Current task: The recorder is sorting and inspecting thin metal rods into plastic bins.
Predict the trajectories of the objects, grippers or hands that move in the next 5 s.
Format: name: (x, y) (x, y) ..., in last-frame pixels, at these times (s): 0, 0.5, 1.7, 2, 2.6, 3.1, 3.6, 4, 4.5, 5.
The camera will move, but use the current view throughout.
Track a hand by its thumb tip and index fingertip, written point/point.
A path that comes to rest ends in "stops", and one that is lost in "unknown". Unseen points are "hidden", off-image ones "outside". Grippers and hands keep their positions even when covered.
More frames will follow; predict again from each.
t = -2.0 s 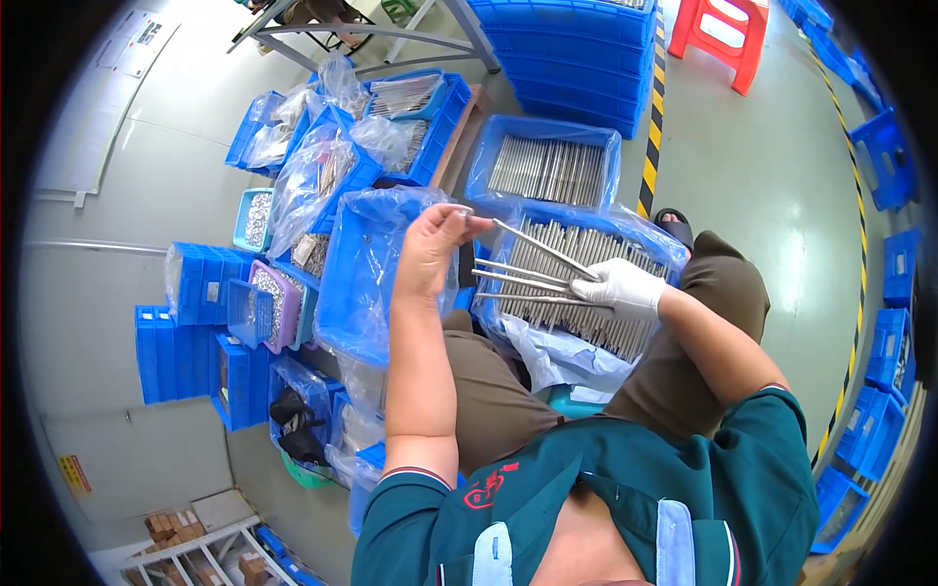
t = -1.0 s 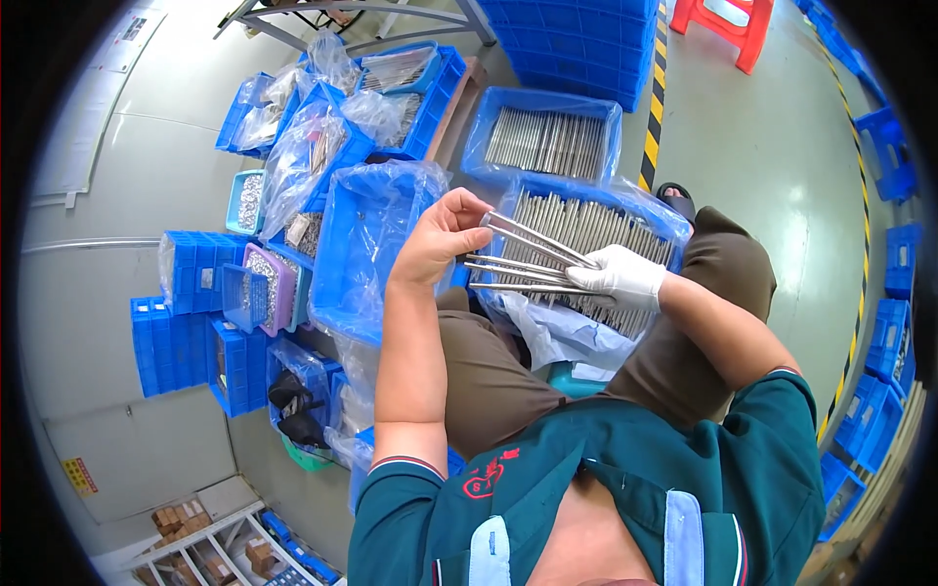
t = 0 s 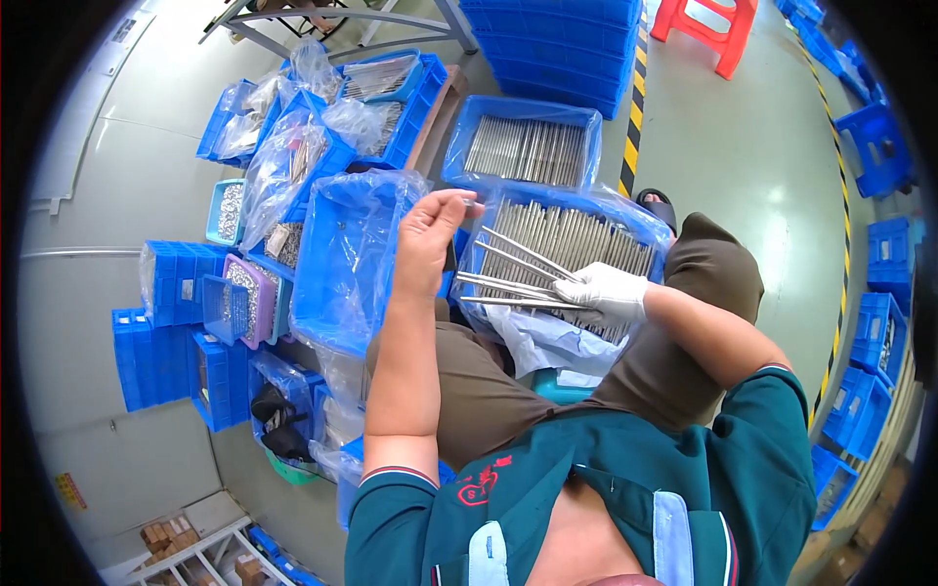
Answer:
bunch of thin metal rods: (531, 280) (523, 266) (529, 294) (527, 278) (525, 271) (527, 270) (537, 263) (508, 275) (508, 270) (514, 276)
round metal ring gauge: (469, 204) (487, 215) (477, 236) (478, 226) (461, 211) (470, 219) (488, 212) hidden hidden hidden
left hand: (457, 198)/(472, 196) (481, 221)/(488, 196) (482, 248)/(484, 221) (478, 231)/(477, 217) (465, 219)/(468, 203) (469, 221)/(477, 213) (486, 226)/(488, 204) (476, 243)/(473, 226) (484, 230)/(480, 231) (486, 228)/(491, 234)
right hand: (556, 291)/(570, 316) (546, 280)/(562, 297) (554, 301)/(577, 327) (551, 289)/(572, 307) (553, 285)/(569, 305) (554, 282)/(575, 305) (564, 289)/(569, 297) (541, 293)/(551, 306) (541, 282)/(554, 286) (548, 290)/(560, 291)

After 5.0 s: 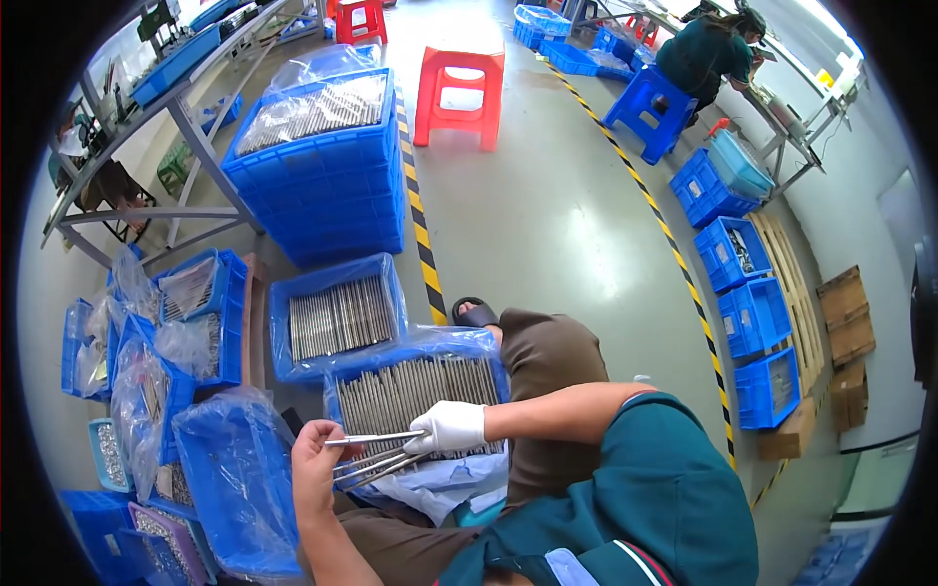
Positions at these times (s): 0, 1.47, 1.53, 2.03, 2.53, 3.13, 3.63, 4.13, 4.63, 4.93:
bunch of thin metal rods: (375, 454) (504, 272) (503, 270) (502, 284) (487, 302) (466, 306) (410, 331) (378, 375) (369, 396) (408, 398)
round metal ring gauge: hidden (496, 235) (497, 236) (493, 250) (468, 263) (434, 281) (364, 324) (340, 393) (384, 422) (411, 439)
left hand: (329, 428)/(336, 428) (370, 323)/(365, 329) (363, 316)/(360, 320) (363, 310)/(355, 301) (358, 333)/(355, 341) (327, 323)/(333, 329) (348, 313)/(372, 312) (323, 388)/(348, 373) (385, 427)/(382, 417) (423, 476)/(411, 447)
right hand: (410, 450)/(421, 442) (495, 302)/(498, 326) (493, 302)/(494, 327) (491, 319)/(491, 343) (480, 332)/(481, 355) (463, 340)/(461, 361) (430, 351)/(436, 350) (388, 394)/(404, 408) (386, 430)/(401, 440) (423, 443)/(428, 455)

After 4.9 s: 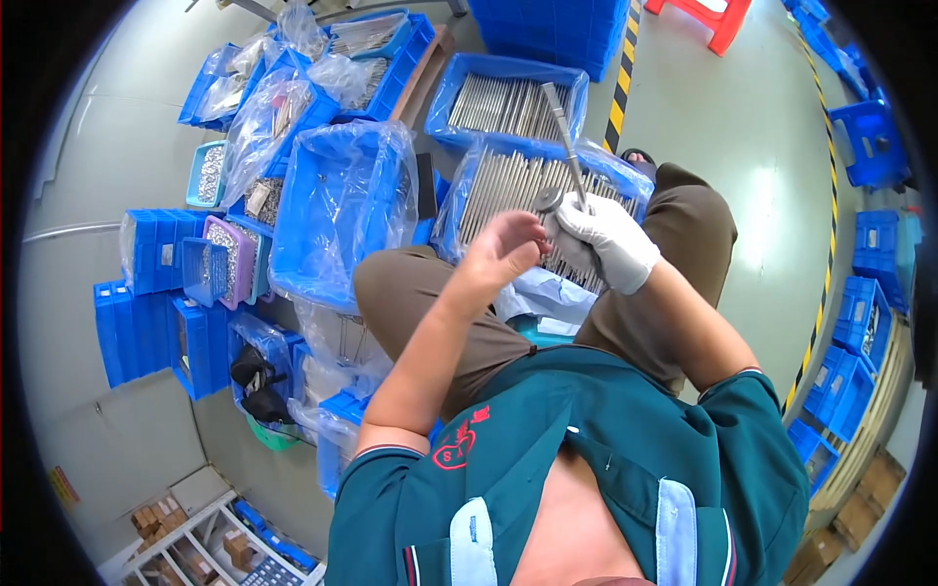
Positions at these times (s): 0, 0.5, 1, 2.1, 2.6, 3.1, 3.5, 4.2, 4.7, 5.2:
bunch of thin metal rods: (569, 161) (604, 206) (554, 220) (542, 248) (544, 251) (528, 181) (518, 227) (515, 270) (516, 289) (502, 305)
round metal ring gauge: (548, 201) (599, 202) hidden hidden hidden hidden hidden (575, 199) (582, 244) (577, 252)
left hand: (536, 244)/(537, 218) (538, 261)/(534, 255) (529, 259)/(509, 267) (532, 280)/(511, 286) (540, 287)/(535, 298) (502, 261)/(502, 278) (511, 248)/(519, 256) (514, 284)/(506, 297) (523, 294)/(511, 300) (512, 306)/(506, 297)
right hand: (557, 209)/(553, 228) (606, 215)/(586, 212) (576, 203)/(578, 224) (565, 248)/(571, 253) (545, 242)/(561, 243) (562, 146)/(567, 174) (544, 175)/(531, 186) (590, 154)/(552, 181) (587, 201)/(547, 226) (579, 217)/(544, 223)

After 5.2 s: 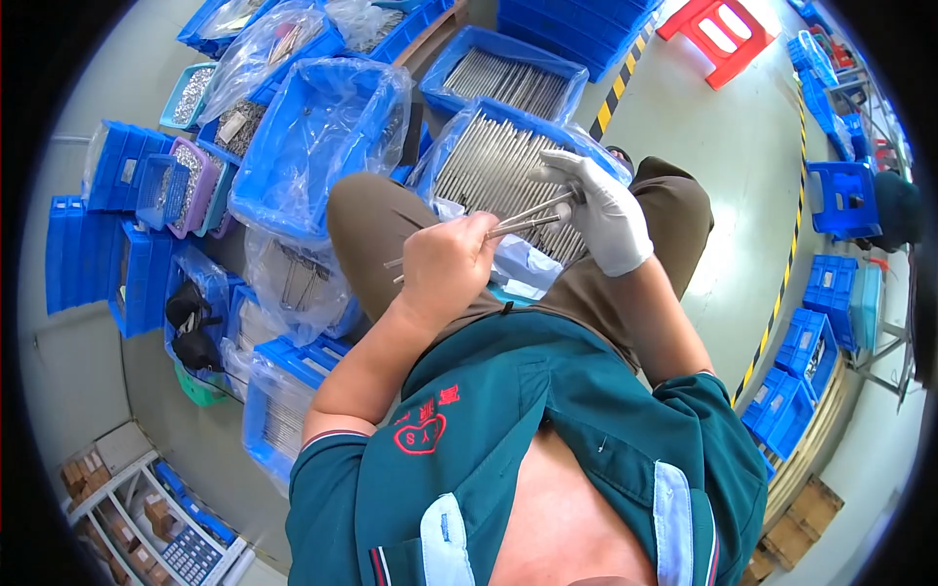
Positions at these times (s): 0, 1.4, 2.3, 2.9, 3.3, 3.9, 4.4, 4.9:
bunch of thin metal rods: (491, 233) (464, 228) (426, 233) (411, 236) (267, 119) (292, 41) hidden hidden
round metal ring gauge: (576, 193) (556, 192) (518, 198) hidden hidden hidden hidden (507, 77)
left hand: (501, 236)/(496, 226) (473, 225)/(464, 229) (446, 230)/(434, 232) (415, 248)/(397, 263) (275, 125)/(267, 129) (294, 44)/(294, 41) (409, 59)/(415, 68) (488, 69)/(509, 80)
right hand: (586, 160)/(547, 163) (565, 169)/(545, 202) (512, 184)/(517, 207) (500, 229)/(486, 215) (531, 159)/(534, 170) (542, 165)/(542, 178) (536, 136)/(539, 129) (492, 88)/(488, 58)

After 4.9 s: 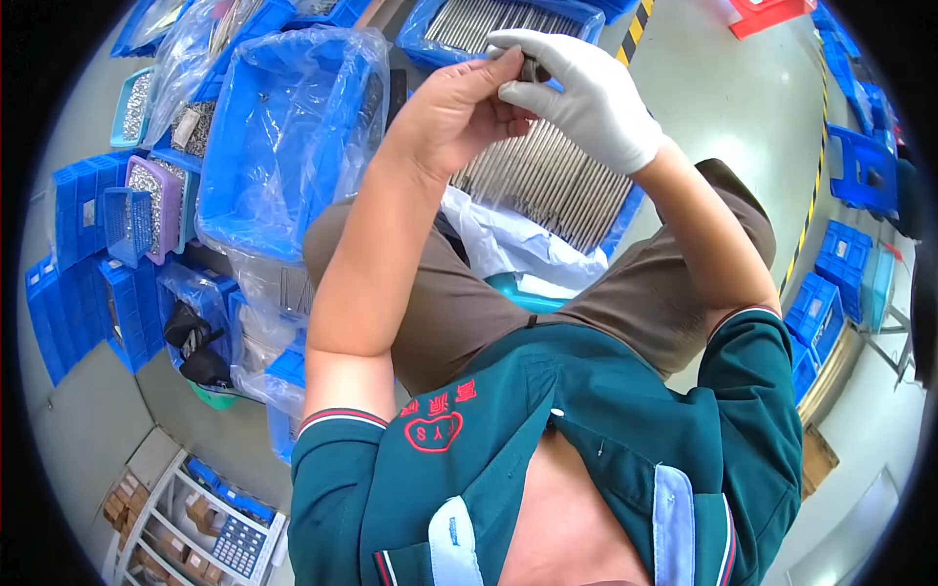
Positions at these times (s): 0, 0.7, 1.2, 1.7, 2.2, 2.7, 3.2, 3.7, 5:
round metal ring gauge: (531, 67) (408, 64) (412, 76) (417, 88) (461, 116) hidden hidden hidden hidden
bunch of thin metal rods: hidden hidden (592, 149) (584, 154) (565, 129) (567, 125) (564, 126) (564, 129) (604, 119)
left hand: (502, 56)/(532, 70) (414, 61)/(425, 59) (374, 76)/(393, 68) (402, 79)/(416, 70) (469, 68)/(492, 84) (519, 74)/(520, 81) (525, 78)/(521, 76) (524, 85)/(527, 81) (590, 123)/(604, 108)
right hand: (510, 86)/(499, 38) (563, 173)/(579, 177) (579, 177)/(593, 180) (575, 161)/(567, 178) (572, 138)/(556, 152) (568, 124)/(545, 141) (571, 121)/(549, 142) (572, 121)/(545, 142) (613, 107)/(578, 130)

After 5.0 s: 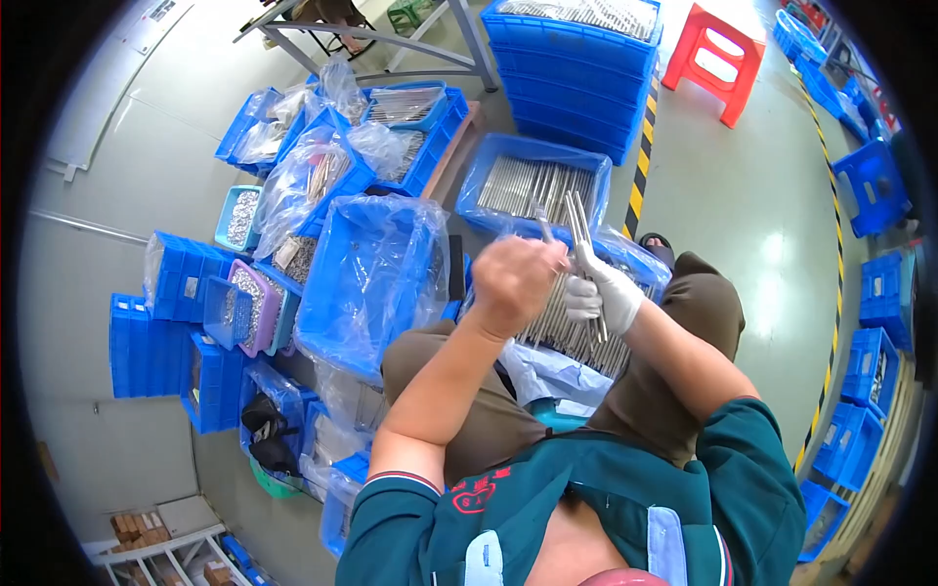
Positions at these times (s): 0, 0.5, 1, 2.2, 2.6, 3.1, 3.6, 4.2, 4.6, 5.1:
round metal ring gauge: hidden hidden hidden (464, 220) (470, 232) (476, 239) (476, 245) (482, 255) (486, 264) hidden
bunch of thin metal rods: (582, 256) (630, 229) (575, 213) (548, 222) (552, 225) (548, 232) (544, 242) (552, 246) (542, 253) (538, 253)
left hand: (557, 262)/(560, 249) (550, 285)/(553, 276) (514, 224)/(543, 229) (458, 216)/(474, 208) (467, 226)/(477, 224) (476, 242)/(481, 229) (479, 249)/(482, 238) (495, 250)/(494, 265) (493, 271)/(494, 258) (464, 257)/(470, 257)
right hand: (588, 245)/(564, 269) (622, 208)/(616, 219) (522, 245)/(527, 254) (565, 255)/(575, 252) (575, 253)/(582, 254) (572, 262)/(578, 260) (565, 273)/(570, 277) (573, 268)/(585, 267) (558, 282)/(563, 291) (564, 282)/(568, 279)

